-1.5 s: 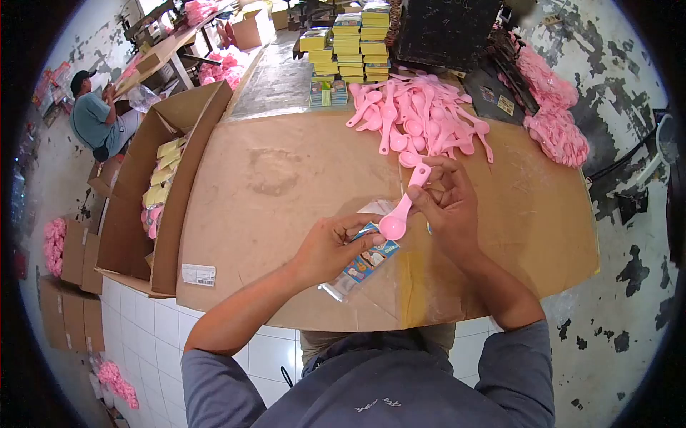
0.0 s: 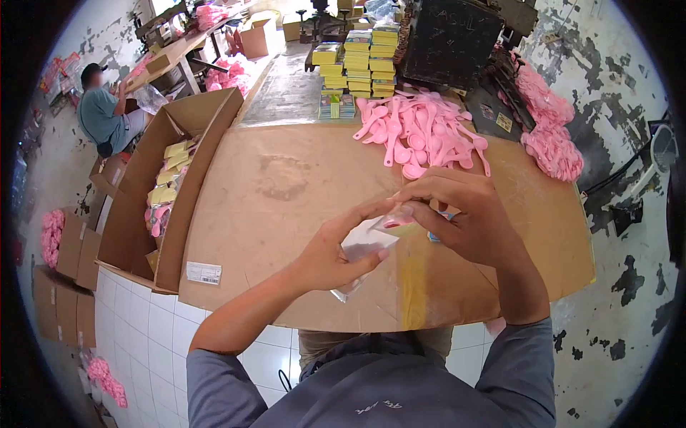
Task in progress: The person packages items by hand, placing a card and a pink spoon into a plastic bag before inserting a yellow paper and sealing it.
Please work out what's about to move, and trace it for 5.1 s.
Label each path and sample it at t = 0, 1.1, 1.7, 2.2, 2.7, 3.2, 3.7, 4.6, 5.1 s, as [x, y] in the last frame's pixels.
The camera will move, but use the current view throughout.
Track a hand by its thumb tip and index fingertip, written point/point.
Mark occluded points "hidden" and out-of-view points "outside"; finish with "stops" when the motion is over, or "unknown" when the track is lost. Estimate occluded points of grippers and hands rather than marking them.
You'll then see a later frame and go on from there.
pink plastic spoon: [394, 221] [370, 283] [378, 269] [376, 265] [385, 274] [386, 275] [384, 259] hidden hidden
blue card with yellow back: hidden [383, 263] [386, 246] [386, 241] [393, 247] [393, 245] [388, 228] hidden hidden
clear plastic bag: [392, 219] [382, 256] [387, 241] [386, 239] [393, 249] [392, 248] [388, 231] hidden hidden
blue card with yellow back: [435, 235] [435, 235] [435, 235] [435, 235] [435, 235] [435, 235] [435, 235] [450, 223] [400, 258]
clear plastic bag: hidden hidden hidden hidden hidden hidden [353, 272] [363, 250] [362, 247]
left hand: [381, 249]/[388, 203] [374, 240]/[380, 208] [375, 223]/[384, 217] [371, 223]/[378, 215] [368, 227]/[379, 219] [370, 225]/[380, 217] [373, 209]/[380, 199] [362, 229]/[359, 217] [358, 219]/[358, 214]
right hand: [414, 210]/[407, 198] [453, 193]/[457, 197] [492, 187]/[490, 166] [403, 222]/[394, 210] [415, 222]/[406, 220] [411, 226]/[405, 217] [406, 238]/[396, 202] [457, 218]/[457, 210] [403, 252]/[398, 239]

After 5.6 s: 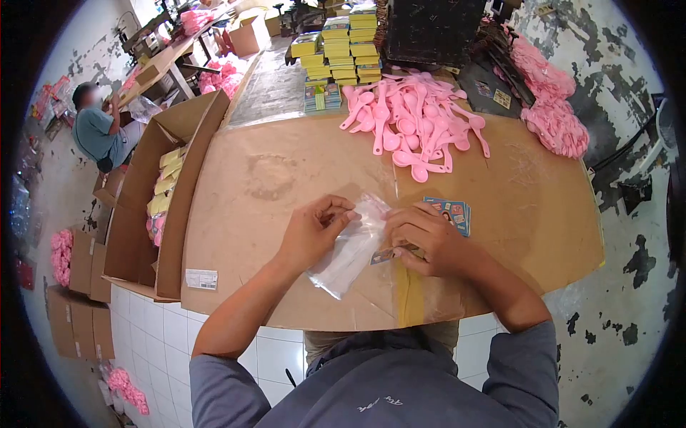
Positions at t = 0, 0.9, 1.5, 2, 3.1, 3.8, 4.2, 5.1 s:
pink plastic spoon: [481, 134] [481, 134] [481, 134] [481, 135] [497, 140] [540, 134] [479, 150] [399, 200]
blue card with yellow back: [386, 255] [386, 230] [367, 239] [353, 249] [356, 263] [354, 260] [353, 253] [355, 249]
clear plastic bag: [353, 242] [379, 231] [367, 242] [356, 248] [356, 257] stops
left hand: [350, 217]/[350, 205] [365, 233]/[368, 209] [366, 237]/[370, 215] [364, 231]/[366, 211] [366, 239]/[370, 227] [363, 233]/[366, 227] [360, 224]/[364, 213] [366, 226]/[373, 213]
right hand: [397, 251]/[393, 238] [408, 220]/[400, 207] [392, 234]/[391, 226] [487, 151]/[492, 147] [511, 152]/[512, 149] [545, 142]/[546, 140] [503, 146]/[502, 138] [427, 172]/[431, 167]

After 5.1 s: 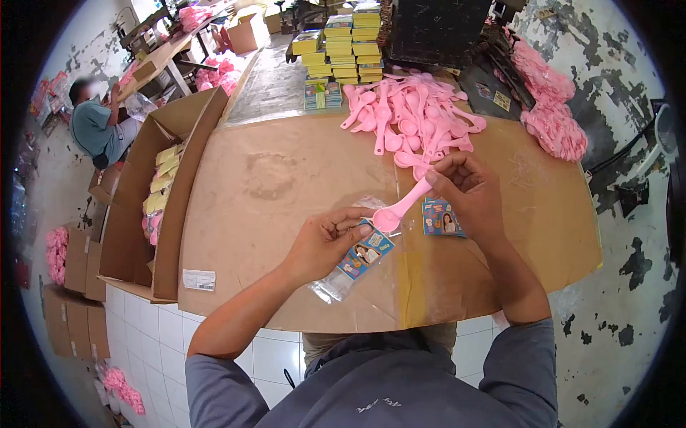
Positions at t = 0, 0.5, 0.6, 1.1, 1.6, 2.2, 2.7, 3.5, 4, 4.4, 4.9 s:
pink plastic spoon: [405, 202] [375, 232] [358, 266] [393, 256] hidden hidden hidden hidden hidden [381, 273] [380, 276]
blue card with yellow back: [364, 253] [362, 261] [357, 265] [368, 264] [380, 262] [368, 273] [371, 250] [367, 240] [380, 240] stops
clear plastic bag: [360, 258] [361, 257] [362, 250] [397, 234] [380, 249] [368, 265] [371, 245] [367, 228] [379, 233] [380, 243] [380, 245]
left hand: [369, 228]/[376, 214] [369, 228]/[376, 218] [367, 228]/[376, 217] [368, 243]/[372, 200] [371, 237]/[377, 213] [373, 245]/[371, 209] [359, 223]/[364, 207] [347, 209]/[345, 188] [355, 216]/[362, 205] [348, 215]/[358, 206] [355, 219]/[361, 208]
right hand: [432, 174]/[436, 169] [407, 208]/[400, 195] [402, 218]/[389, 206] [413, 228]/[401, 222] [397, 210]/[390, 191] [382, 216]/[377, 202] [546, 168]/[542, 158] [380, 228]/[368, 203] [396, 212]/[389, 206] stops

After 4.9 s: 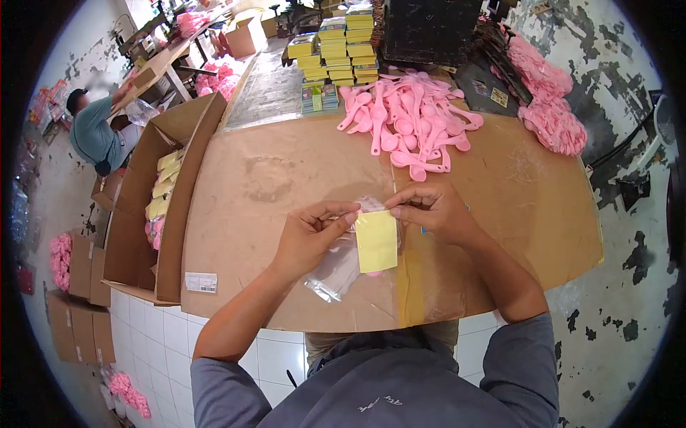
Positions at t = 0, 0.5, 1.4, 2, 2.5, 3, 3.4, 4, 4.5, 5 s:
pink plastic spoon: [374, 274] [368, 258] hidden hidden hidden hidden hidden hidden hidden hidden
blue card with yellow back: [376, 241] [369, 227] hidden hidden hidden hidden hidden hidden hidden hidden
clear plastic bag: [376, 244] [369, 230] hidden hidden hidden hidden hidden hidden hidden hidden
pink plastic spoon: [431, 167] [431, 167] [431, 167] [431, 167] [431, 167] [431, 167] [431, 167] [426, 168] [394, 205] [358, 258]
blue card with yellow back: [432, 220] [432, 220] [442, 214] [417, 207] [416, 205] [396, 232] [379, 216] [345, 240] [341, 249] [343, 271]
clear plastic bag: hidden [333, 272] [350, 249] [353, 244] [354, 243] [372, 248] [364, 240] [349, 247] [351, 252] [355, 261]
left hand: [350, 219]/[356, 208] [342, 208]/[346, 193] [352, 234]/[344, 214] [354, 222]/[352, 217] [358, 227]/[356, 210] [371, 249]/[375, 221] [367, 232]/[364, 205] [358, 222]/[358, 206] [361, 227]/[364, 210] [365, 241]/[372, 218]
right hand: [395, 213]/[387, 206] [393, 234]/[381, 209] [453, 212]/[451, 201] [427, 205]/[424, 190] [420, 201]/[417, 190] [403, 220]/[400, 203] [399, 224]/[395, 208] [430, 174]/[424, 164] [422, 196]/[409, 191] [387, 234]/[356, 197]

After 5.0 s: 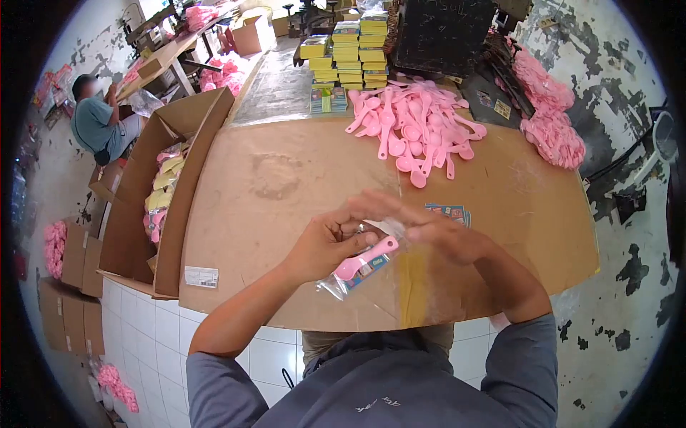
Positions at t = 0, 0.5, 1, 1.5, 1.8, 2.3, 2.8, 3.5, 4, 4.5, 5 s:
pink plastic spoon: [366, 258] [398, 228] hidden hidden hidden hidden hidden [395, 270] [391, 277] [393, 274] [394, 260]
blue card with yellow back: [364, 265] [371, 263] [379, 259] [375, 268] [373, 249] [378, 244] [383, 240] [392, 245] [387, 248] [387, 245] [385, 229]
clear plastic bag: [362, 261] [397, 223] [379, 249] [375, 261] [373, 242] [377, 238] [382, 236] [392, 247] [387, 250] [387, 248] [385, 232]
left hand: [374, 241]/[380, 219] [373, 244]/[373, 197] [372, 229]/[377, 206] [375, 240]/[377, 210] [364, 222]/[368, 196] [362, 217]/[361, 190] [362, 216]/[366, 193] [367, 227]/[374, 219] [366, 226]/[372, 218] [364, 222]/[369, 215] [371, 236]/[376, 223]
right hand: [399, 234]/[370, 198] [416, 220]/[408, 207] [401, 198]/[395, 184] [386, 212]/[383, 197] [522, 183]/[516, 182] [516, 164]/[515, 141] [396, 228]/[386, 207] [411, 216]/[401, 214] [409, 224]/[403, 217] [405, 231]/[400, 216] [408, 234]/[401, 204]

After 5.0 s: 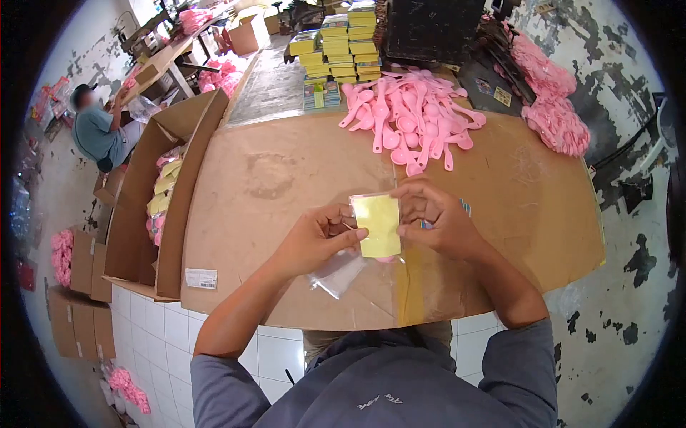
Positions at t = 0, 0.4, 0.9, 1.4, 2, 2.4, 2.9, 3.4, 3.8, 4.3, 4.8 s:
blue card with yellow back: [377, 226] [156, 135] hidden hidden hidden hidden hidden hidden hidden hidden hidden
clear plastic bag: [377, 229] [156, 137] hidden hidden hidden hidden hidden hidden hidden hidden hidden
pink plastic spoon: [419, 160] [419, 160] [419, 160] [419, 160] [419, 160] [419, 160] [414, 166] [415, 182] [397, 193] [371, 219] [370, 261]
blue card with yellow back: [445, 216] [445, 216] [441, 212] [413, 218] [427, 210] [400, 220] [365, 240] [356, 244] [352, 252] [344, 261] [337, 276]
clear plastic bag: hidden [347, 248] [352, 246] [352, 242] [356, 242] [369, 241] [357, 248] [353, 249] [354, 254] [352, 256] [361, 253]
left hand: [363, 234]/[368, 220] [238, 160]/[247, 143] [344, 233]/[340, 221] [342, 215]/[343, 210] [363, 233]/[359, 201] [368, 238]/[367, 205] [362, 229]/[365, 208] [359, 225]/[361, 203] [366, 232]/[370, 210] [361, 225]/[370, 212] [361, 237]/[368, 204]
right hand: [401, 230]/[393, 199] [443, 201]/[439, 181] [450, 210]/[445, 196] [412, 221]/[405, 206] [418, 210]/[415, 191] [405, 220]/[399, 201] [414, 176]/[412, 161] [408, 179]/[405, 152] [400, 185]/[395, 144] [389, 208]/[382, 174] [391, 238]/[376, 235]

